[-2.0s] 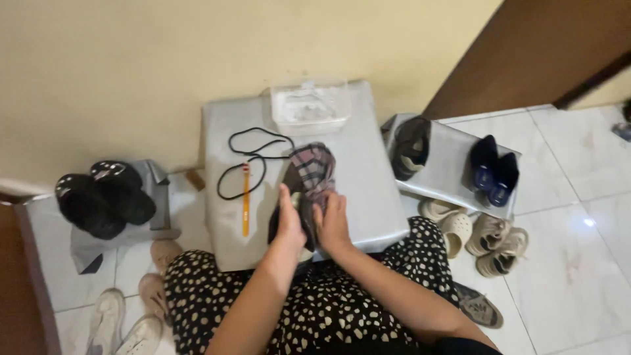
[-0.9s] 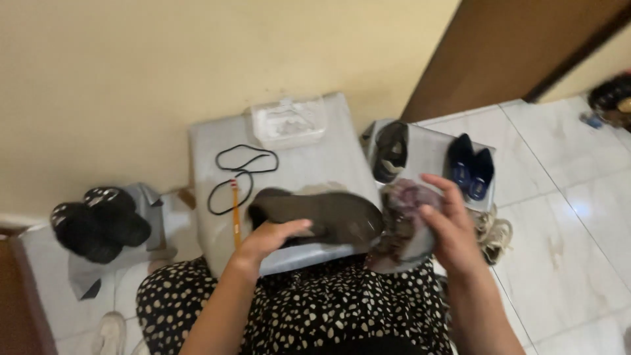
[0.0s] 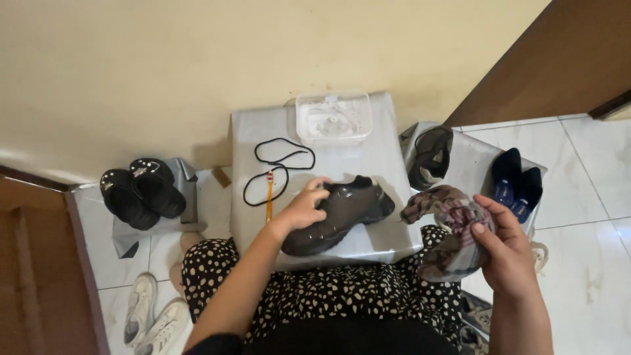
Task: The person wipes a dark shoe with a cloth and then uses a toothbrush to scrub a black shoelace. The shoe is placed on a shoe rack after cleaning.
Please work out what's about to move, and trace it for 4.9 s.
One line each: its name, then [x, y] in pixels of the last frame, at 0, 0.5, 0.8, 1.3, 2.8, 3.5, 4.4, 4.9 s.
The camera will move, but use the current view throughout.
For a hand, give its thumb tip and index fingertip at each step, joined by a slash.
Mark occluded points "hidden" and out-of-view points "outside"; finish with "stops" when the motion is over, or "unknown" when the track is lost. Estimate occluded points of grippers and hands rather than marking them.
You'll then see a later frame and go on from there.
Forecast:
dark brown shoe: [338, 215] [344, 190] [324, 206] [326, 199] [329, 217] [327, 210] [325, 210] [325, 182]
plaid cloth: [449, 230] [311, 186] [307, 188] [336, 171] [346, 195] [383, 179] [375, 181] [362, 213]
left hand: [323, 215]/[328, 207] [322, 244]/[300, 210] [318, 236]/[297, 210] [324, 235]/[306, 203] [313, 255]/[307, 215] [302, 235]/[296, 215] [309, 219]/[284, 190] [354, 220]/[356, 198]
right hand: [478, 228]/[477, 200] [318, 222]/[308, 211] [317, 203]/[317, 191] [349, 176]/[345, 167] [368, 204]/[359, 197] [403, 189]/[388, 181] [391, 184]/[382, 176] [376, 218]/[372, 216]

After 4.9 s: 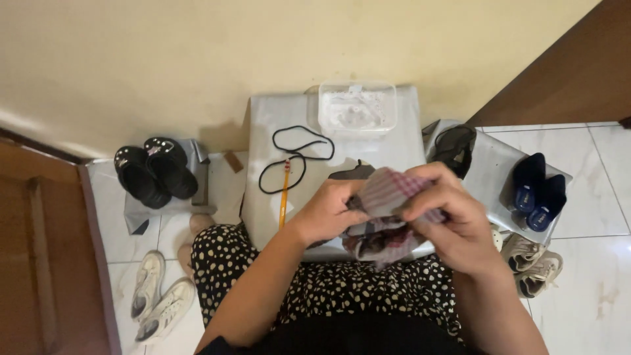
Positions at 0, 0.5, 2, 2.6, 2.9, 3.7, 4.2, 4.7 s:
dark brown shoe: [347, 177] [345, 202] [361, 206] [369, 213] [368, 214] [341, 208] [364, 204] [357, 221]
plaid cloth: [386, 212] [397, 154] [371, 171] [487, 195] [414, 204] [373, 237] [425, 187] [358, 182]
left hand: [376, 218]/[378, 195] [335, 221]/[308, 187] [351, 247]/[330, 209] [334, 197]/[329, 199] [368, 216]/[352, 188] [325, 212]/[325, 164] [352, 223]/[337, 181] [347, 227]/[342, 211]
right hand: [403, 219]/[400, 217] [394, 190]/[426, 141] [403, 181]/[405, 174] [521, 185]/[513, 175] [411, 203]/[418, 199] [366, 241]/[362, 227] [427, 210]/[423, 195] [342, 190]/[346, 191]

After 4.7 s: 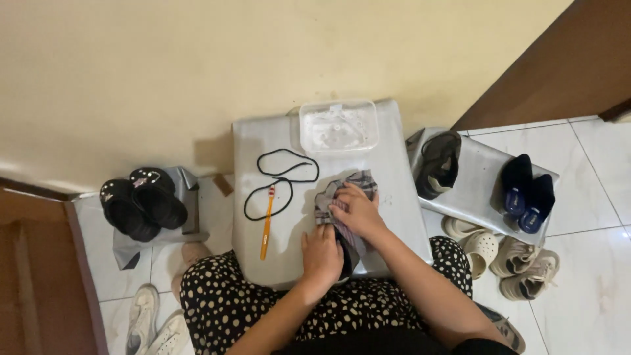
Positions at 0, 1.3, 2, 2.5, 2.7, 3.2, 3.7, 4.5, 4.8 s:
dark brown shoe: [347, 237] [346, 224] stops
plaid cloth: [345, 197] [355, 182] [352, 237] [357, 201] [354, 194] [354, 197] [347, 190] [356, 224] [371, 203]
left hand: [337, 243]/[332, 227] [332, 234]/[300, 199] [327, 232]/[318, 201] [331, 234]/[326, 208] [330, 234]/[330, 210] [326, 233]/[312, 200] [331, 237]/[308, 201] [330, 235]/[308, 198] [328, 232]/[307, 199]
right hand: [330, 207]/[335, 206] [356, 180]/[358, 169] [351, 262]/[357, 258] [348, 218]/[347, 199] [352, 204]/[349, 190] [344, 203]/[343, 200] [348, 197]/[346, 192] [358, 238]/[357, 227] [371, 205]/[374, 197]

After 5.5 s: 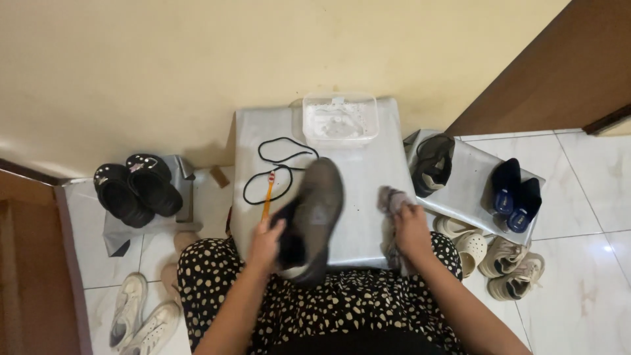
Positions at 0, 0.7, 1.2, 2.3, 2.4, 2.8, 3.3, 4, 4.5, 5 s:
dark brown shoe: [311, 221] [186, 285] [204, 261] [250, 235] [260, 225] [275, 214] [323, 212] [344, 226] [348, 228] [347, 230]
plaid cloth: [396, 219] [318, 172] [328, 235] [334, 212] [340, 219] [405, 229] [444, 203] [407, 196] [407, 200] [354, 199]
left hand: [284, 221]/[280, 216] [149, 318]/[153, 310] [168, 287]/[174, 278] [212, 253]/[211, 242] [222, 255]/[226, 246] [238, 244]/[241, 234] [288, 214]/[290, 205] [333, 244]/[339, 236] [334, 251]/[339, 249] [336, 254]/[337, 251]
right hand: [397, 217]/[402, 206] [321, 184]/[316, 167] [331, 236]/[320, 237] [315, 225]/[305, 216] [315, 244]/[305, 240] [404, 235]/[406, 237] [466, 204]/[455, 189] [426, 198]/[419, 176] [428, 204]/[419, 180] [364, 213]/[353, 208]

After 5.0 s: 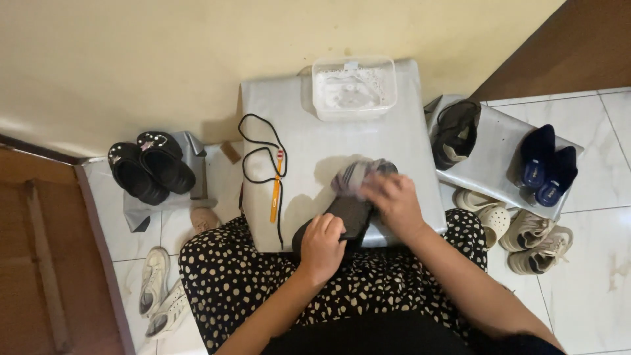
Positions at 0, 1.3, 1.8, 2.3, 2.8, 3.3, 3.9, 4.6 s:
dark brown shoe: [349, 215] [445, 181] [538, 185] [519, 138] [490, 161] stops
plaid cloth: [360, 179] [375, 181] stops
black shoelace: [261, 158] [261, 158] [261, 158] [261, 158] [261, 158] [261, 158] [263, 149] [293, 133]
left hand: [340, 237]/[340, 234] [377, 168]/[385, 173] [330, 221]/[330, 203] [319, 238]/[322, 215] [339, 226]/[341, 203] [301, 183]/[301, 162] [273, 169]/[279, 154] [291, 87]/[293, 82]
right hand: [370, 195]/[359, 189] [467, 240]/[454, 222] [534, 200]/[529, 198] [490, 157]/[495, 163] [483, 195]/[494, 180] [511, 259]/[520, 252] [460, 235]/[460, 218] [434, 220]/[432, 203]

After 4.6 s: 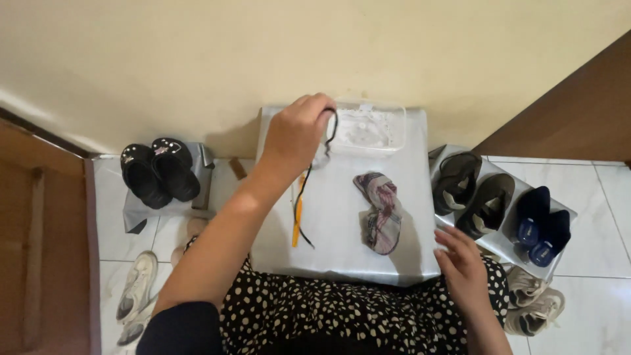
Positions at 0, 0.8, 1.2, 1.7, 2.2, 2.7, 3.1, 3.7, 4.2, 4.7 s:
plaid cloth: [381, 211] [381, 211] [381, 211] [381, 211] [381, 211] [381, 211] [381, 211] [379, 202] [398, 196] [398, 196]
black shoelace: [321, 153] [411, 110] [422, 95] [451, 85] [453, 85] [353, 191] [332, 225] [229, 236] [219, 230] [255, 205]
orange toothbrush: [298, 212] [298, 212] [298, 212] [298, 212] [298, 212] [298, 212] [298, 212] [298, 212] [298, 212] [343, 217]
left hand: [327, 113]/[330, 108] [423, 113]/[426, 98] [435, 144]/[463, 78] [337, 150]/[342, 150] [338, 133]/[343, 130] [291, 178]/[296, 178] [324, 240]/[330, 233] [222, 246]/[228, 234] [208, 247]/[214, 229] [248, 204]/[264, 186]
right hand: [437, 253]/[436, 236] [432, 118]/[437, 109] [448, 68]/[451, 52] outside outside [429, 188]/[426, 184] [381, 215]/[377, 209] [382, 244]/[379, 220] [323, 234]/[318, 215] [362, 243]/[360, 228]

